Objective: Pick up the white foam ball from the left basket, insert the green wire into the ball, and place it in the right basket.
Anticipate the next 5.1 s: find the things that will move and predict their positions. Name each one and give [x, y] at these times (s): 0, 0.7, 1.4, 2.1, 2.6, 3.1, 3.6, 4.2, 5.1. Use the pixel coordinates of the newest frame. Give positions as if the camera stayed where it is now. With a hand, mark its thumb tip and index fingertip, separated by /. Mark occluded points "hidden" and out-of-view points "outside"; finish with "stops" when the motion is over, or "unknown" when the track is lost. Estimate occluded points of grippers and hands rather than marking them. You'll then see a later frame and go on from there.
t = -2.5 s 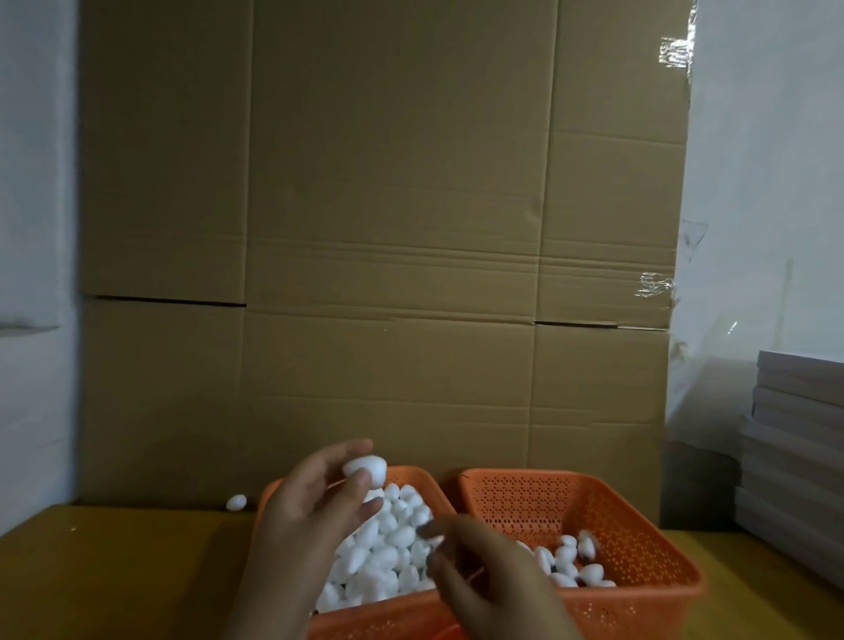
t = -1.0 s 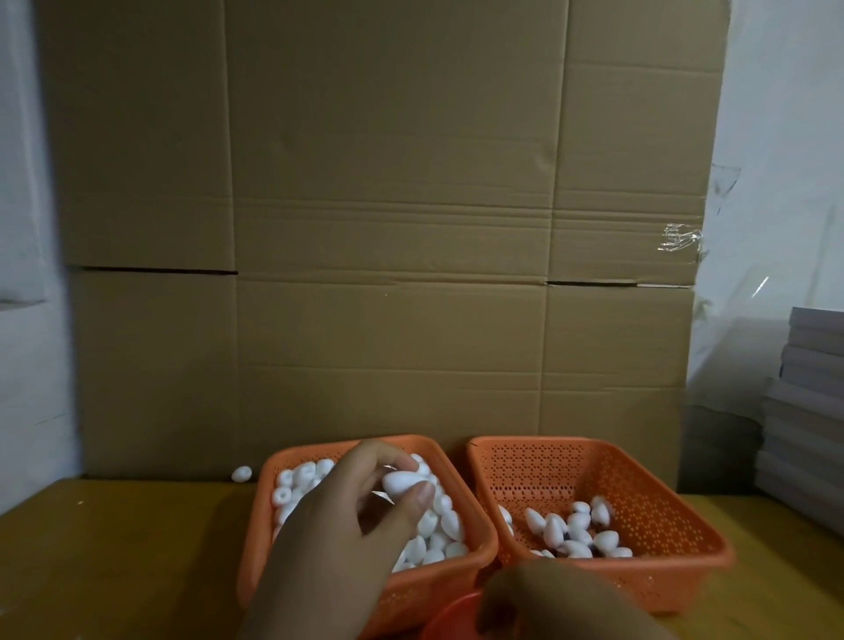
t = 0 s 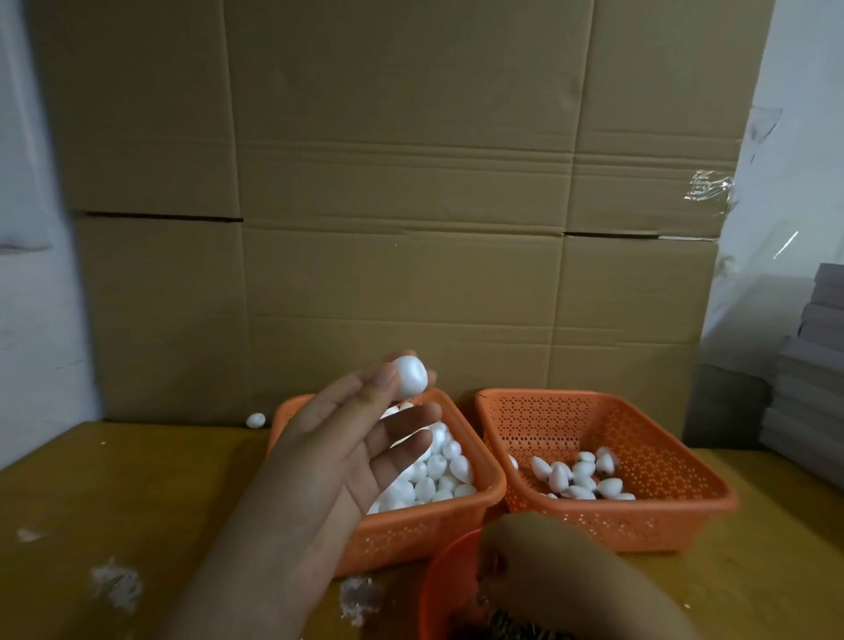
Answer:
white foam ball: [407, 376] [418, 397] [444, 409] [407, 387] [432, 399] [452, 409] [462, 417] [442, 402] [449, 409]
short green wire: hidden [475, 424] [465, 427] [454, 430] [469, 414] [479, 419] [478, 417] [475, 415] [471, 429]
left hand: [395, 386]/[425, 368] [427, 364]/[440, 365] [437, 393]/[471, 394] [384, 370]/[423, 363] [403, 384]/[446, 376] [426, 393]/[463, 387] [447, 405]/[471, 389] [416, 386]/[450, 380] [430, 392]/[457, 391]
right hand: [473, 571]/[464, 557] [481, 443]/[467, 442] [486, 426]/[463, 425] [457, 440]/[459, 434] [474, 433]/[482, 428] [481, 437]/[479, 429] [481, 441]/[484, 442] [485, 433]/[479, 419] [472, 442]/[473, 423]

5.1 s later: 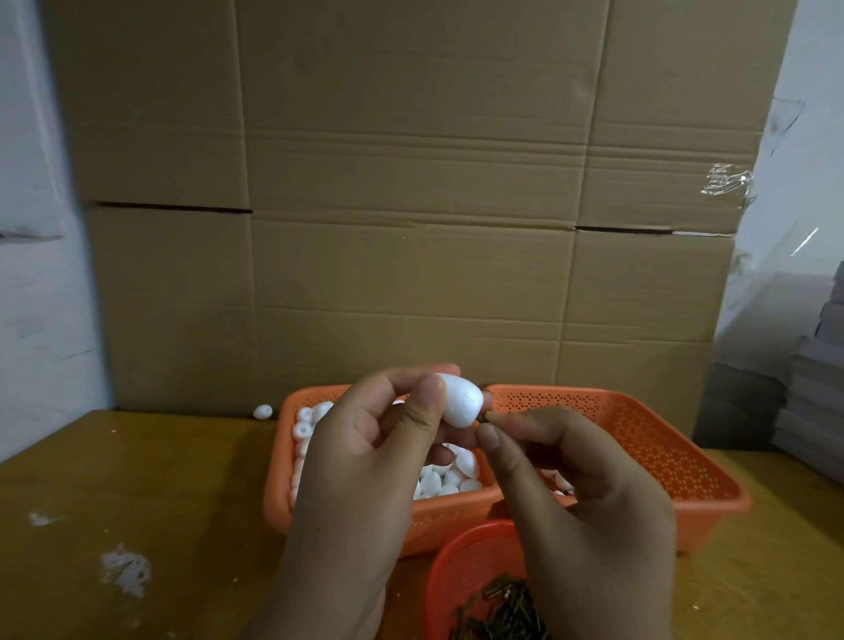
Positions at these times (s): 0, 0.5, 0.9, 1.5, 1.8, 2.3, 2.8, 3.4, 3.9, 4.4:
white foam ball: [459, 400] [448, 402] [463, 421] [513, 395] [511, 401] [513, 403] [508, 401] [513, 408] [509, 414] [515, 415]
short green wire: [481, 421] [455, 435] [454, 471] [506, 430] hidden hidden hidden [494, 436] hidden hidden
left hand: [440, 382]/[467, 382] [454, 369]/[468, 379] [466, 384]/[487, 355] [510, 450]/[518, 435] [509, 442]/[519, 449] [497, 439]/[518, 449] [497, 438]/[515, 456] [501, 448]/[507, 444] [501, 451]/[504, 446] [500, 442]/[512, 435]
right hand: [481, 434]/[483, 414] [456, 446]/[451, 453] [460, 443]/[430, 423] [534, 410]/[500, 380] [527, 417]/[497, 386] [520, 430]/[495, 383] [533, 421]/[500, 368] [521, 426]/[506, 390] [503, 431]/[503, 403] [515, 418]/[519, 398]

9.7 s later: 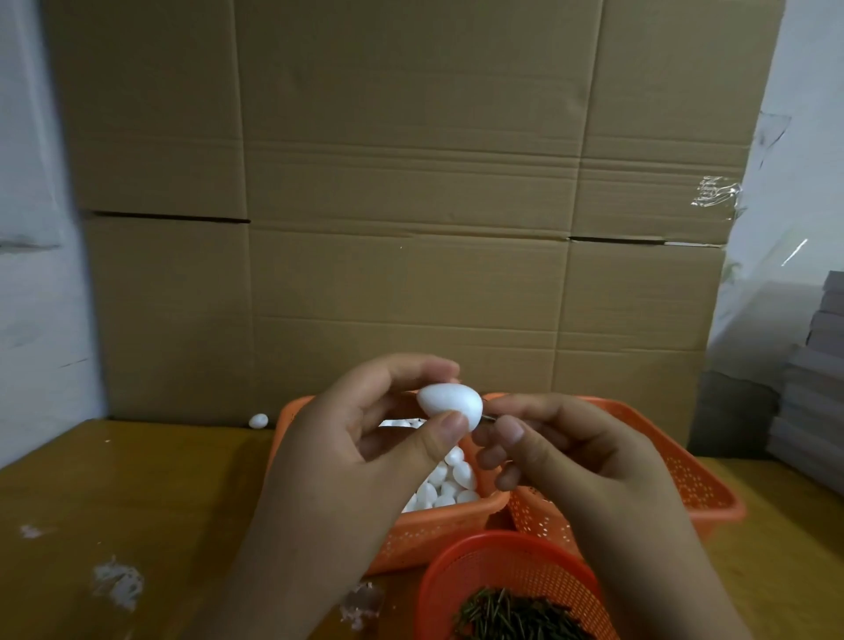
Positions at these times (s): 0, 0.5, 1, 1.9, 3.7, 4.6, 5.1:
white foam ball: [451, 405] [464, 405] [503, 407] [499, 422] [534, 483] stops
short green wire: [489, 418] hidden hidden [467, 429] hidden hidden hidden
left hand: [468, 429]/[470, 368] [474, 425]/[481, 370] [481, 443]/[493, 405] [472, 439]/[478, 431] unknown
right hand: [507, 441]/[477, 421] [490, 432]/[463, 417] [491, 412]/[484, 397] [501, 441]/[481, 418] unknown

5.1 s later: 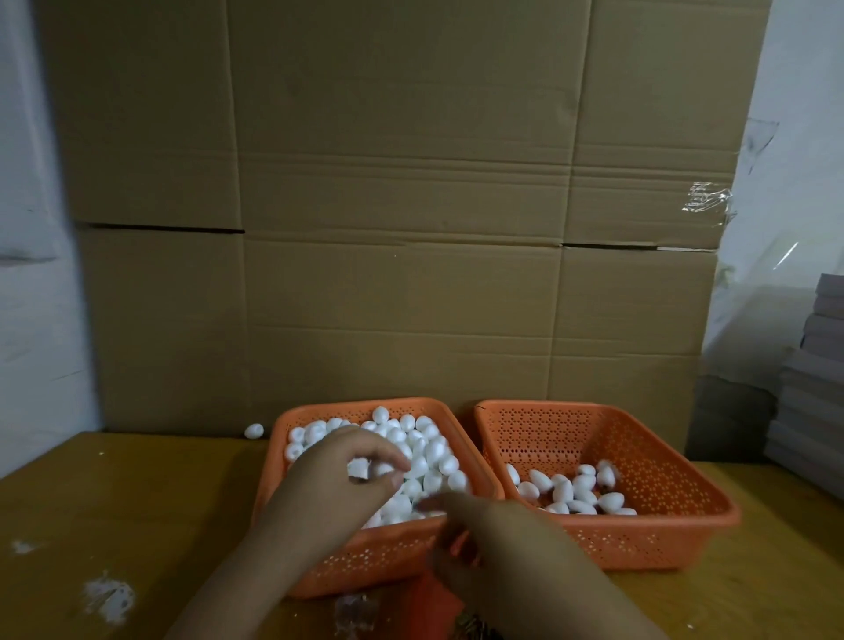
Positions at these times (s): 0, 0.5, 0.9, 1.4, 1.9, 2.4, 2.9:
white foam ball: hidden [434, 431] [451, 442] [442, 436] [470, 438] [433, 405] [425, 430]

